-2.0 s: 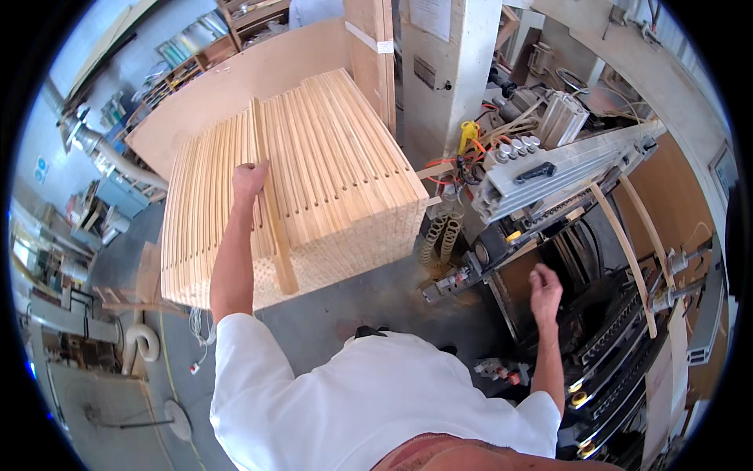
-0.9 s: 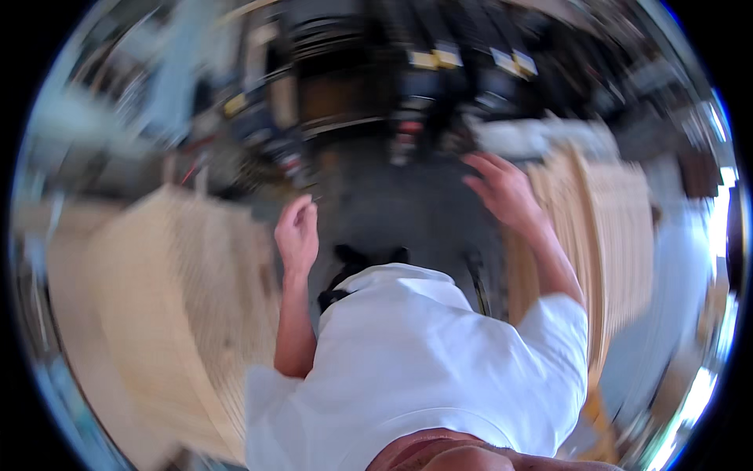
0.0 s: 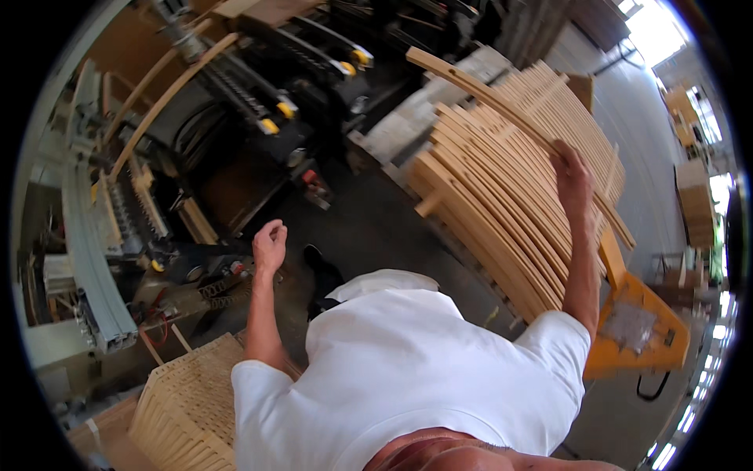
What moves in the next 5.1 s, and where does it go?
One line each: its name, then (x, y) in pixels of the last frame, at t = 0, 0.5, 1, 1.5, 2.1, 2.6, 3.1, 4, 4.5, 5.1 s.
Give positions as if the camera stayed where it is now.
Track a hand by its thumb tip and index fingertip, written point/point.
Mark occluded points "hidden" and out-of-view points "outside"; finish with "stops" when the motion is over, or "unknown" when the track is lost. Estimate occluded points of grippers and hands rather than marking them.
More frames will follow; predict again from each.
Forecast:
curved wooden slat: (165, 98) (169, 102) (222, 153) (234, 229) (229, 286) (234, 354) (237, 459) (201, 451) hidden hidden
curved wooden slat: (544, 139) (353, 104) (188, 82) (127, 103) (130, 99) (133, 105) (96, 177) stops
left hand: (284, 226)/(281, 220) (176, 109)/(164, 100) (221, 151)/(214, 143) (248, 211)/(244, 209) (238, 279)/(231, 273) (254, 371)/(242, 369) outside/(257, 468) (177, 449)/(190, 456) (235, 373)/(224, 370) (355, 236)/(352, 228)
right hand: (555, 158)/(557, 145) (383, 118)/(374, 100) (240, 85)/(233, 79) (171, 105)/(163, 107) (168, 103)/(161, 106) (168, 100)/(162, 102) (146, 162)/(141, 157) (268, 238)/(262, 231) (304, 269)/(293, 258) (507, 257)/(514, 243)

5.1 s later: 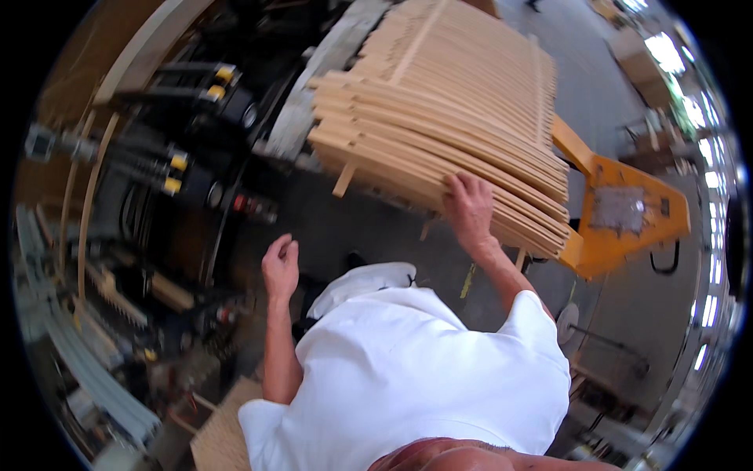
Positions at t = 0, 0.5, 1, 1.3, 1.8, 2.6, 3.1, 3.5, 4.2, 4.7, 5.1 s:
curved wooden slat: (86, 212) (86, 212) (85, 215) (111, 231) (179, 300) (242, 354) (269, 405) outside outside hidden hidden
curved wooden slat: (453, 179) (470, 188) (308, 163) (208, 153) (105, 212) (90, 215) (91, 214) (84, 224) (91, 191) stops
left hand: (292, 245)/(288, 238) (212, 229)/(209, 221) (97, 217)/(83, 213) (125, 223)/(119, 224) (198, 283)/(192, 279) (255, 350)/(253, 355) (281, 393)/(279, 398) outside outside outside outside
right hand: (448, 195)/(447, 178) (460, 202)/(464, 193) (263, 196)/(241, 164) (169, 183)/(150, 171) (105, 222)/(97, 228) (91, 223)/(88, 228) (91, 218)/(86, 224) (83, 245)/(75, 239) (236, 310)/(228, 305) (310, 305)/(303, 299) (347, 272)/(341, 266)

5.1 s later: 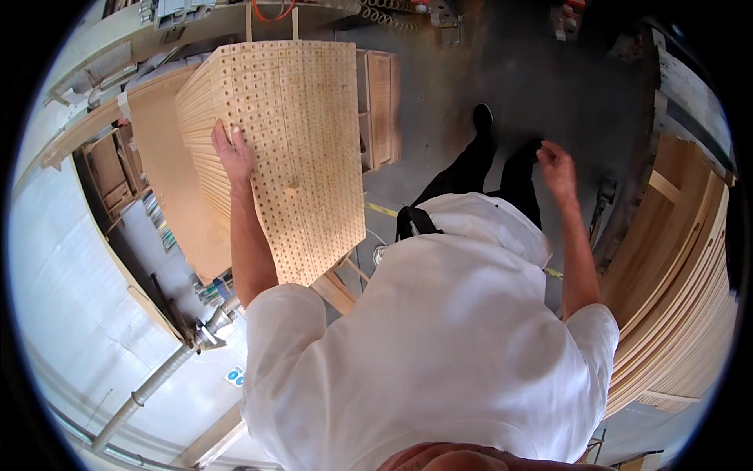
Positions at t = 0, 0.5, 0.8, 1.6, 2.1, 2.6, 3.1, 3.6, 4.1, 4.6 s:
curved wooden slat: hidden hidden hidden hidden (663, 317) (683, 332) (706, 298) (721, 190) hidden hidden
left hand: (237, 130)/(221, 122) (233, 129)/(218, 121) (225, 132)/(218, 122) (425, 53)/(425, 43) (507, 130)/(504, 124) (500, 131)/(499, 127) (499, 117)/(499, 112) outside unknown
right hand: (538, 151)/(542, 142) (527, 159)/(530, 151) (532, 159)/(534, 150) (638, 240)/(656, 231) (655, 314)/(674, 315) (677, 337)/(695, 326) (705, 305)/(717, 278) unknown

